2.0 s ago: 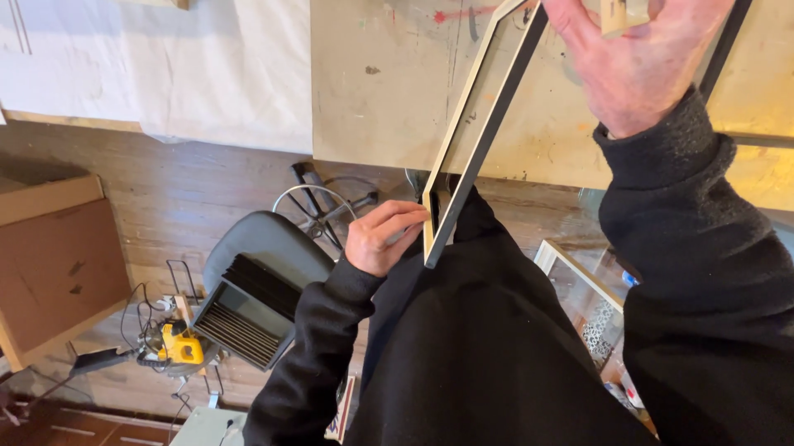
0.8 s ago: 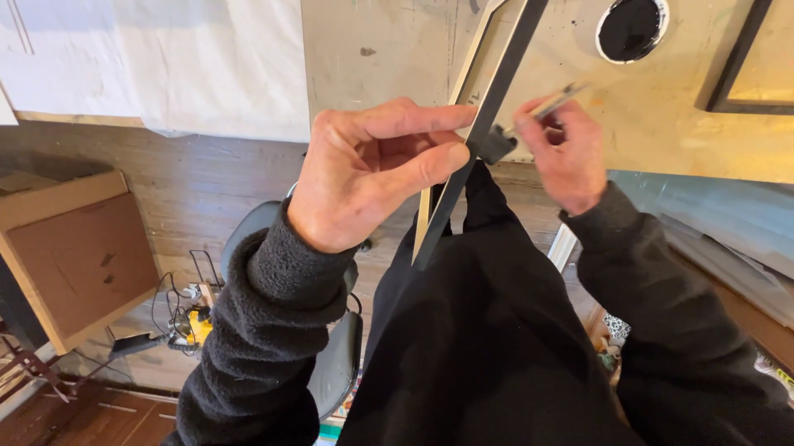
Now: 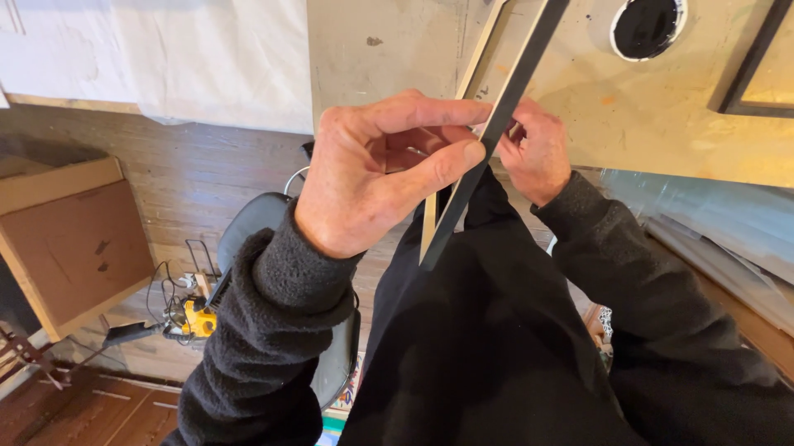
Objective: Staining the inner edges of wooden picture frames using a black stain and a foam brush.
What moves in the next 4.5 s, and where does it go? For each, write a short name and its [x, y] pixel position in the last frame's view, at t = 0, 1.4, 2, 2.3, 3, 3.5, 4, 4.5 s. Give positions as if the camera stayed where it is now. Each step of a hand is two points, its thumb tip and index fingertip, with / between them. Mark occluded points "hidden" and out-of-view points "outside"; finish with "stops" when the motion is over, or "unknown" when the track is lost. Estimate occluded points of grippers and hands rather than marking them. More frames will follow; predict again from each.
wooden picture frame with black edges: [489, 99] [494, 91] [498, 86] [503, 84] [502, 90] [498, 99] [495, 97] [494, 116]
foam brush with wooden handle: [514, 129] [501, 93] [557, 11] [532, 66] [508, 55] [508, 59] [495, 89] outside
left hand: [468, 154]/[482, 113] [471, 163]/[483, 122] [467, 167]/[479, 129] [468, 165]/[479, 126] [468, 167]/[480, 128] [467, 167]/[477, 131] [467, 160]/[478, 127] [469, 171]/[480, 138]
right hand: [486, 128]/[488, 114] [493, 104]/[495, 100] [553, 8]/[562, 15] [509, 86]/[516, 74] [510, 79]/[497, 60] [511, 94]/[497, 73] [496, 140]/[486, 119] [751, 56]/outside

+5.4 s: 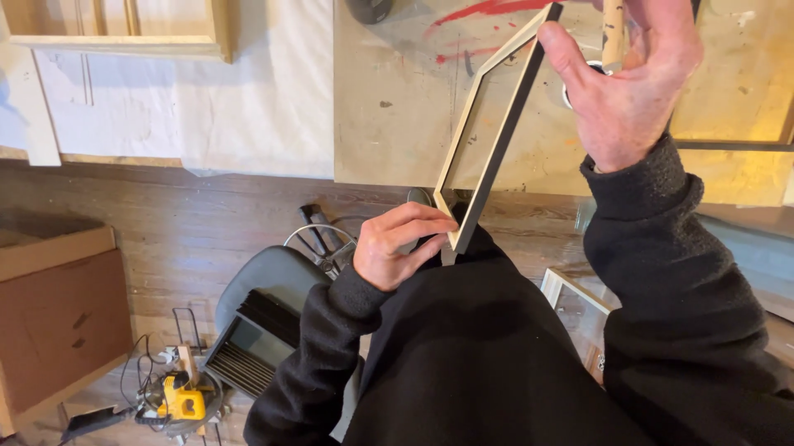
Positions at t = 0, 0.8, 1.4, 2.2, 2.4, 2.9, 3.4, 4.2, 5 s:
foam brush with wooden handle: [613, 25] [631, 66] [645, 71] [682, 110] [734, 116] [575, 195] [530, 194] [533, 193] [577, 20]
left hand: [443, 239]/[450, 224] [457, 240]/[462, 226] [462, 238]/[466, 224] [460, 244]/[464, 231] [466, 238]/[470, 226] [465, 237]/[466, 222] stops
right hand: [552, 43]/outside [631, 64]/[632, 62] [651, 67]/[650, 66] [691, 102]/[688, 104] [763, 115]/[753, 125] [559, 206]/[551, 199] [511, 208]/[509, 201] [514, 195]/[513, 197] outside/[598, 10]

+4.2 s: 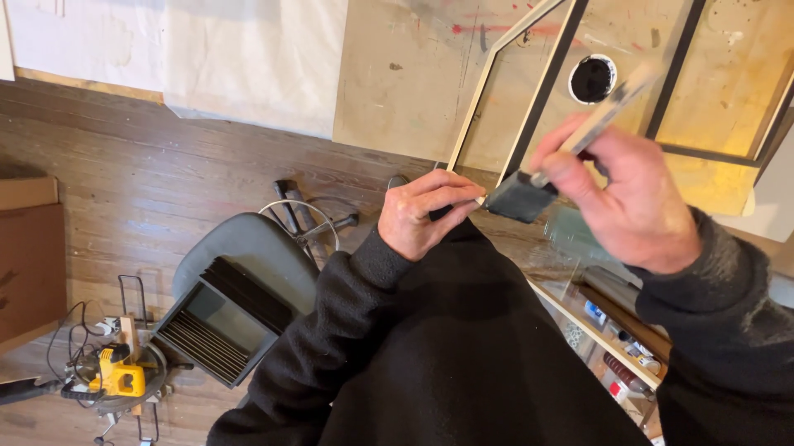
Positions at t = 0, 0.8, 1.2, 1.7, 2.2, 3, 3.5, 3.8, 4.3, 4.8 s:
wooden picture frame with black edges: [516, 99] [515, 96] [510, 90] [511, 83] [509, 89] [509, 87] [515, 125] [494, 123] [500, 116] [505, 106]
foam brush with wooden handle: [564, 155] outside outside outside outside [635, 322] [678, 164] [627, 130] [592, 87] [596, 77]
left hand: [473, 206]/[477, 190] [470, 204]/[476, 189] [467, 201]/[473, 184] [466, 199]/[473, 183] [465, 202]/[474, 184] [477, 192]/[484, 172] [538, 66]/[541, 45] [521, 48]/[520, 34] [520, 49]/[519, 38] [449, 213]/[460, 190]
right hand: [548, 154]/[541, 161] outside outside outside [632, 2]/outside [620, 338]/[633, 342] [576, 199]/[690, 159] [523, 189]/[629, 130] [495, 159]/[591, 88] [499, 149]/[595, 79]

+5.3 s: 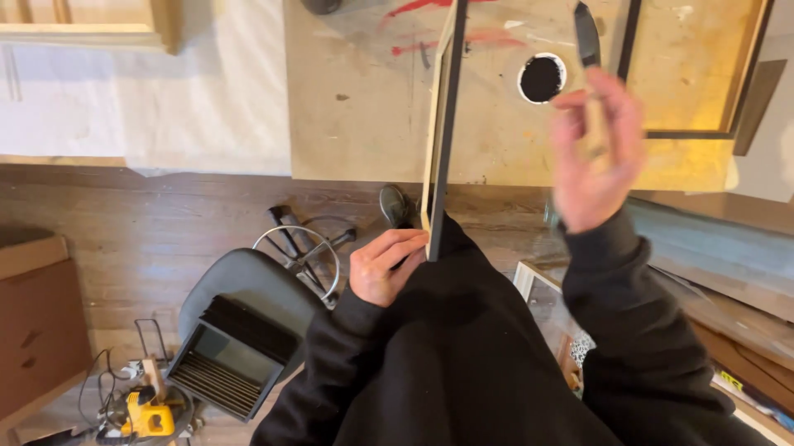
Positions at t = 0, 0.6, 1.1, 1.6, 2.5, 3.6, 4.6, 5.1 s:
wooden picture frame with black edges: [440, 124] [456, 128] [459, 130] [457, 127] [461, 125] [454, 137] stops
foam brush with wooden handle: [592, 84] [610, 62] [602, 60] [611, 68] [659, 143] [486, 221] [551, 198] [537, 213]
left hand: [424, 250]/[425, 237] [435, 247]/[435, 234] stops
right hand: [559, 114]/[588, 83] [608, 57]/[607, 56] [604, 58]/[599, 55] [613, 61]/[610, 62] [683, 127]/[673, 141] [472, 234]/[471, 226] [559, 199]/[546, 191] [480, 253]/[526, 222]

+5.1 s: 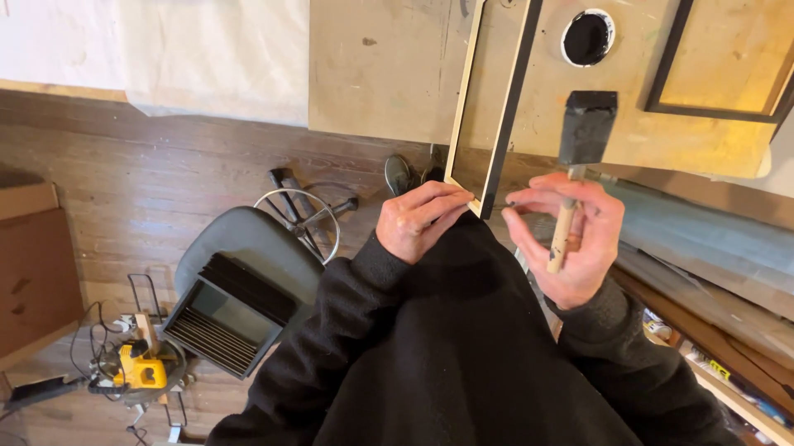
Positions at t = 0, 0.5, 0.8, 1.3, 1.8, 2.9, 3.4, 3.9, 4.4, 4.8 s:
wooden picture frame with black edges: [494, 89] [492, 87] [491, 87] [487, 87] [487, 88] [487, 100] [482, 111] [486, 108] [493, 98] [492, 98]
foam brush with wooden handle: [577, 173] [558, 174] [559, 174] [547, 183] [555, 185] [692, 182] [691, 162] [743, 177] [569, 199] [571, 141]
right hand: [507, 218]/[567, 181] [496, 209]/[547, 184] [496, 214]/[549, 189] [490, 211]/[536, 197] [498, 214]/[544, 199] [629, 188]/[676, 180] [658, 179]/[678, 165] [710, 187]/[731, 178] [558, 199]/[547, 196] [554, 149]/[547, 150]

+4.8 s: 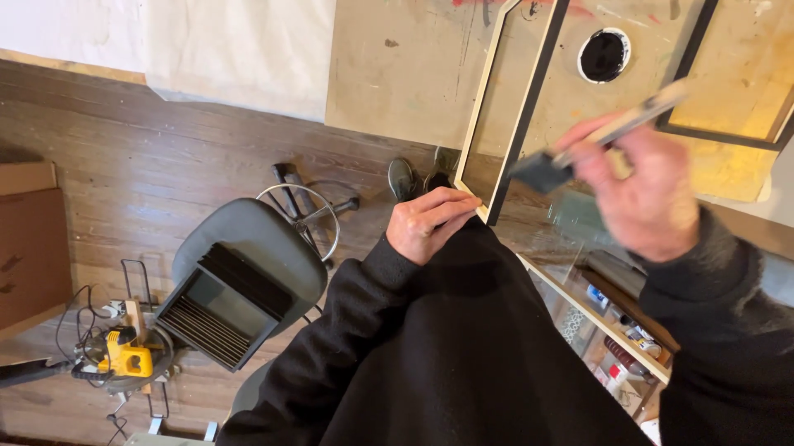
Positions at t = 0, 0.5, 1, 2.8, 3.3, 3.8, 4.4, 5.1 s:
wooden picture frame with black edges: [511, 99] [514, 101] [515, 95] [513, 79] [514, 83] [517, 82] [509, 84] [507, 96]
foam brush with wooden handle: [589, 144] [609, 102] [596, 98] hidden outside outside outside [565, 191]
right hand: [572, 150]/[565, 152] [596, 102]/[589, 107] [583, 104]/[576, 102] unknown

